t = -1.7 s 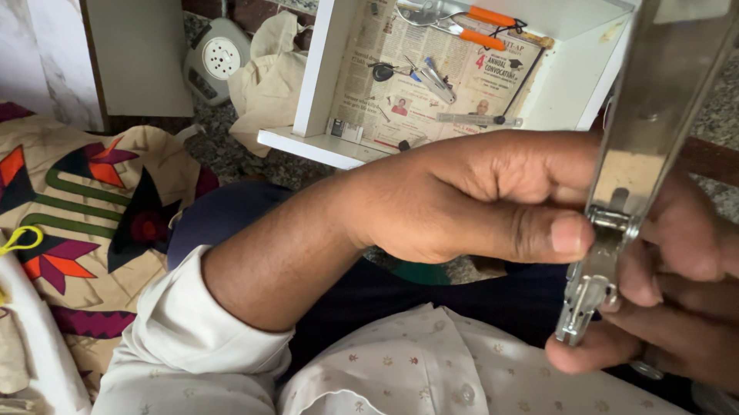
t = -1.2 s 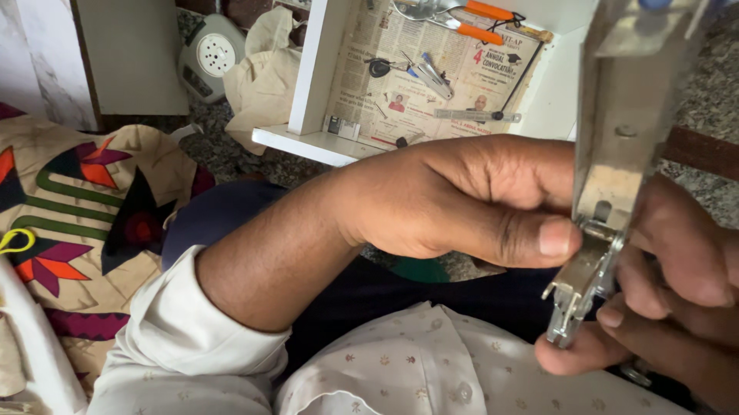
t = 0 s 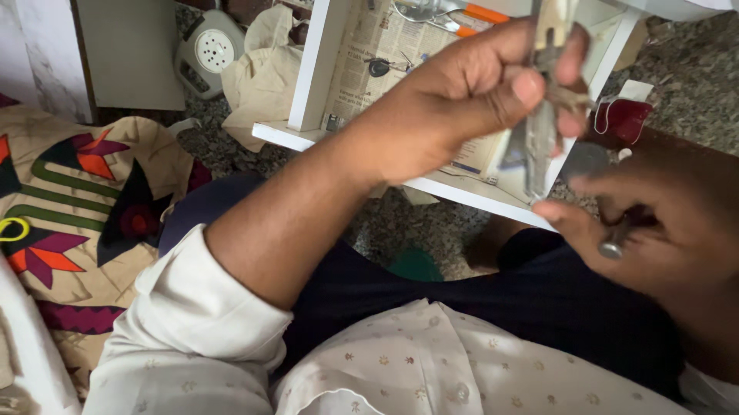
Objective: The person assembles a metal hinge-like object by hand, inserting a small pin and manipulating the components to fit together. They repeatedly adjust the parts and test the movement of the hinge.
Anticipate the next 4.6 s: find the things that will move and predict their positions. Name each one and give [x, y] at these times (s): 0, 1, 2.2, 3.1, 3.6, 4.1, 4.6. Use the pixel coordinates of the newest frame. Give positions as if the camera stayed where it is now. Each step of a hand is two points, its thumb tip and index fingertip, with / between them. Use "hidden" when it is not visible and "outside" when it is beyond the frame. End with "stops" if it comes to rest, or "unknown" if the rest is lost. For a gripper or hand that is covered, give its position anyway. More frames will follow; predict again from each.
metal stapler with blue tips: [545, 92] [531, 81] [534, 82] [582, 124] [583, 128] [589, 130] [584, 125]
steel nail: [618, 236] [591, 187] [589, 195] [712, 134] [716, 105] [710, 101] [698, 93]
left hand: [538, 90]/[572, 94] [532, 65]/[555, 74] [533, 69]/[564, 69] [538, 160]/[572, 161] [535, 166]/[573, 165] [545, 167]/[575, 171] [541, 163]/[567, 166]
right hand: [542, 224]/[578, 177] [517, 175]/[569, 123] [523, 192]/[566, 133] [660, 127]/[634, 45] [673, 116]/[626, 89] [674, 142]/[628, 89] [651, 115]/[623, 79]

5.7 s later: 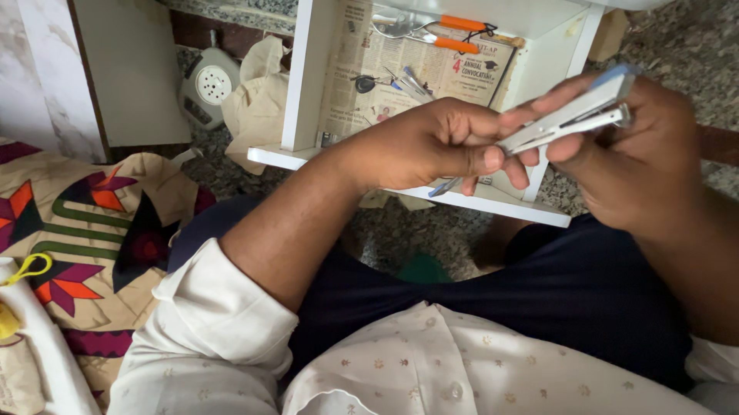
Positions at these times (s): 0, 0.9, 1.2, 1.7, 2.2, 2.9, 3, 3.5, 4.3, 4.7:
metal stapler with blue tips: [548, 127] [531, 74] [520, 81] [513, 81] [474, 96] [523, 145] [522, 144] [522, 144] [524, 132] [525, 120]
steel nail: hidden [599, 90] [604, 84] [575, 99] [573, 123] [576, 144] [578, 140] [579, 145] [599, 110] [611, 108]
left hand: [503, 160]/[536, 157] [499, 125]/[514, 101] [502, 122]/[502, 105] [502, 107]/[502, 92] [441, 41]/[484, 42] [505, 166]/[525, 161] [504, 166]/[529, 154] [505, 170]/[526, 164] [506, 151]/[525, 154] [503, 116]/[535, 128]
right hand: [556, 148]/[544, 110] [541, 86]/[539, 87] [545, 75]/[556, 66] [525, 95]/[533, 84] [528, 203]/[528, 57] [531, 211]/[503, 138] [532, 209]/[501, 136] [529, 199]/[556, 174] [556, 184]/[531, 88] [552, 172]/[529, 103]

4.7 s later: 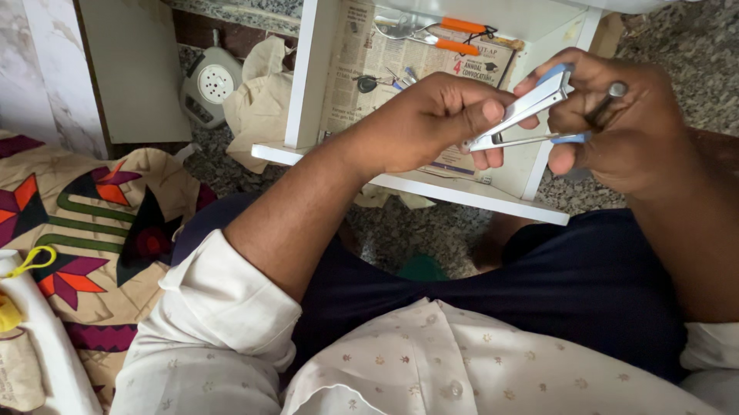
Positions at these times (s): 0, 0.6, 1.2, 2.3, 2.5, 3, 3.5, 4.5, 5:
metal stapler with blue tips: [522, 115] [514, 99] [511, 108] [515, 108] [516, 108] [516, 108] [511, 99] [513, 107] [517, 127]
steel nail: [605, 103] [589, 107] [585, 129] [594, 141] [581, 140] [578, 133] [580, 105] [573, 116] [570, 154]
left hand: [501, 112]/[532, 124] [508, 137]/[515, 69] [490, 122]/[506, 74] [508, 128]/[509, 87] [508, 132]/[499, 103] [514, 145]/[498, 105] [505, 129]/[504, 89] [504, 126]/[507, 89] [499, 131]/[520, 97]
right hand: [549, 165]/[526, 98] [499, 148]/[516, 76] [484, 148]/[522, 77] [513, 138]/[560, 78] [505, 144]/[540, 95] [514, 135]/[547, 85] [515, 134]/[525, 81] [510, 138]/[525, 82] [495, 155]/[532, 104]

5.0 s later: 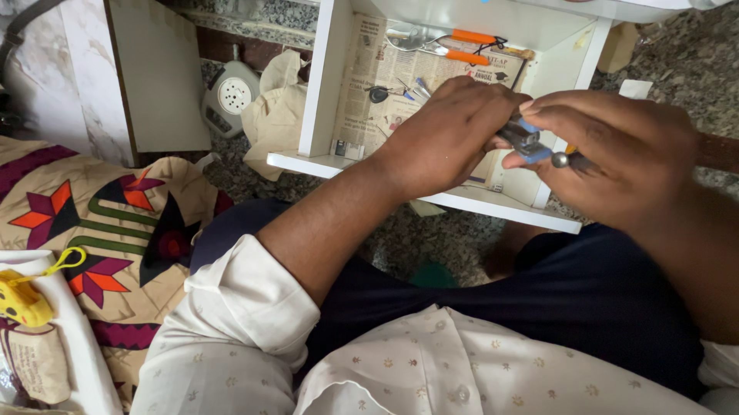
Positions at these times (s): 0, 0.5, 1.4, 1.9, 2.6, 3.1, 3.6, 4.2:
metal stapler with blue tips: [522, 136] [517, 158] [526, 178] [525, 188] [503, 110] [499, 88] [504, 85] [537, 163]
steel nail: [573, 161] [558, 186] [572, 200] [564, 213] [545, 130] [536, 105] [551, 110] [595, 223]
left hand: [506, 140]/[526, 108] [503, 155]/[525, 124] [513, 163]/[534, 141] [518, 162]/[539, 136] [475, 123]/[493, 94] [490, 112]/[478, 85] [490, 103]/[491, 64] [523, 172]/[530, 133]
right hand: [501, 163]/[536, 114] [513, 161]/[533, 133] [512, 200]/[539, 146] [515, 212]/[532, 159] [504, 141]/[512, 84] [503, 95]/[496, 69] [506, 111]/[517, 58] [562, 193]/[567, 163]

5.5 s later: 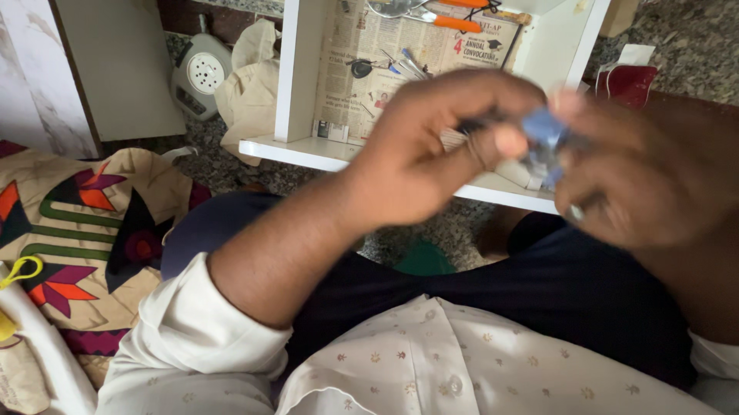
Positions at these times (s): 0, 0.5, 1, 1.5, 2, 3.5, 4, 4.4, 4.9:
metal stapler with blue tips: [538, 141] [457, 77] [449, 76] [463, 79] [490, 118] [488, 109] [493, 118] [492, 119] [488, 107]
steel nail: [581, 209] [471, 120] [456, 114] [495, 103] [566, 83] [526, 93] [526, 96] [533, 89] [541, 81]
left hand: [534, 142]/[543, 130] [460, 78]/[438, 84] [456, 69]/[436, 99] [458, 81]/[464, 75] [487, 98]/[505, 104] [498, 80]/[530, 90] [523, 176]/[542, 94] [528, 167]/[545, 85] [517, 144]/[519, 70]
right hand: [539, 153]/[559, 137] [464, 104]/[449, 82] [457, 100]/[444, 89] outside/[574, 33] [599, 83]/[584, 80] [567, 92]/[552, 89] [530, 107]/[563, 101] [536, 97]/[581, 100] [518, 60]/[556, 84]

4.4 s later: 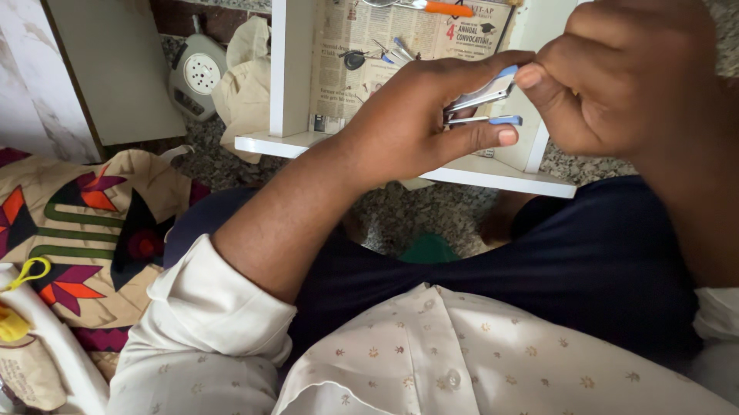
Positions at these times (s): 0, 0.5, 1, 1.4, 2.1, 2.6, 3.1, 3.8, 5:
metal stapler with blue tips: [480, 99] [478, 90] [478, 76] [480, 81] [482, 108] [486, 132] [482, 78] [479, 52] [458, 48]
steel nail: [521, 69] [529, 60] [537, 51] [513, 64] [516, 97] [571, 110] [558, 104] [518, 84] [488, 64]
left hand: [517, 145]/[530, 62] [508, 125]/[507, 51] [498, 130]/[516, 23] [503, 136]/[522, 27] [507, 163]/[525, 66] [506, 178]/[536, 91] [498, 96]/[495, 70] [459, 34]/[485, 47] [452, 50]/[446, 62]
right hand: [525, 77]/[570, 77] [505, 41]/[545, 63] [540, 47]/[566, 55] [537, 65]/[570, 62] [525, 91]/[568, 86] [584, 93]/[603, 72] [499, 140]/[548, 94] [473, 71]/[506, 65] [472, 64]/[477, 46]

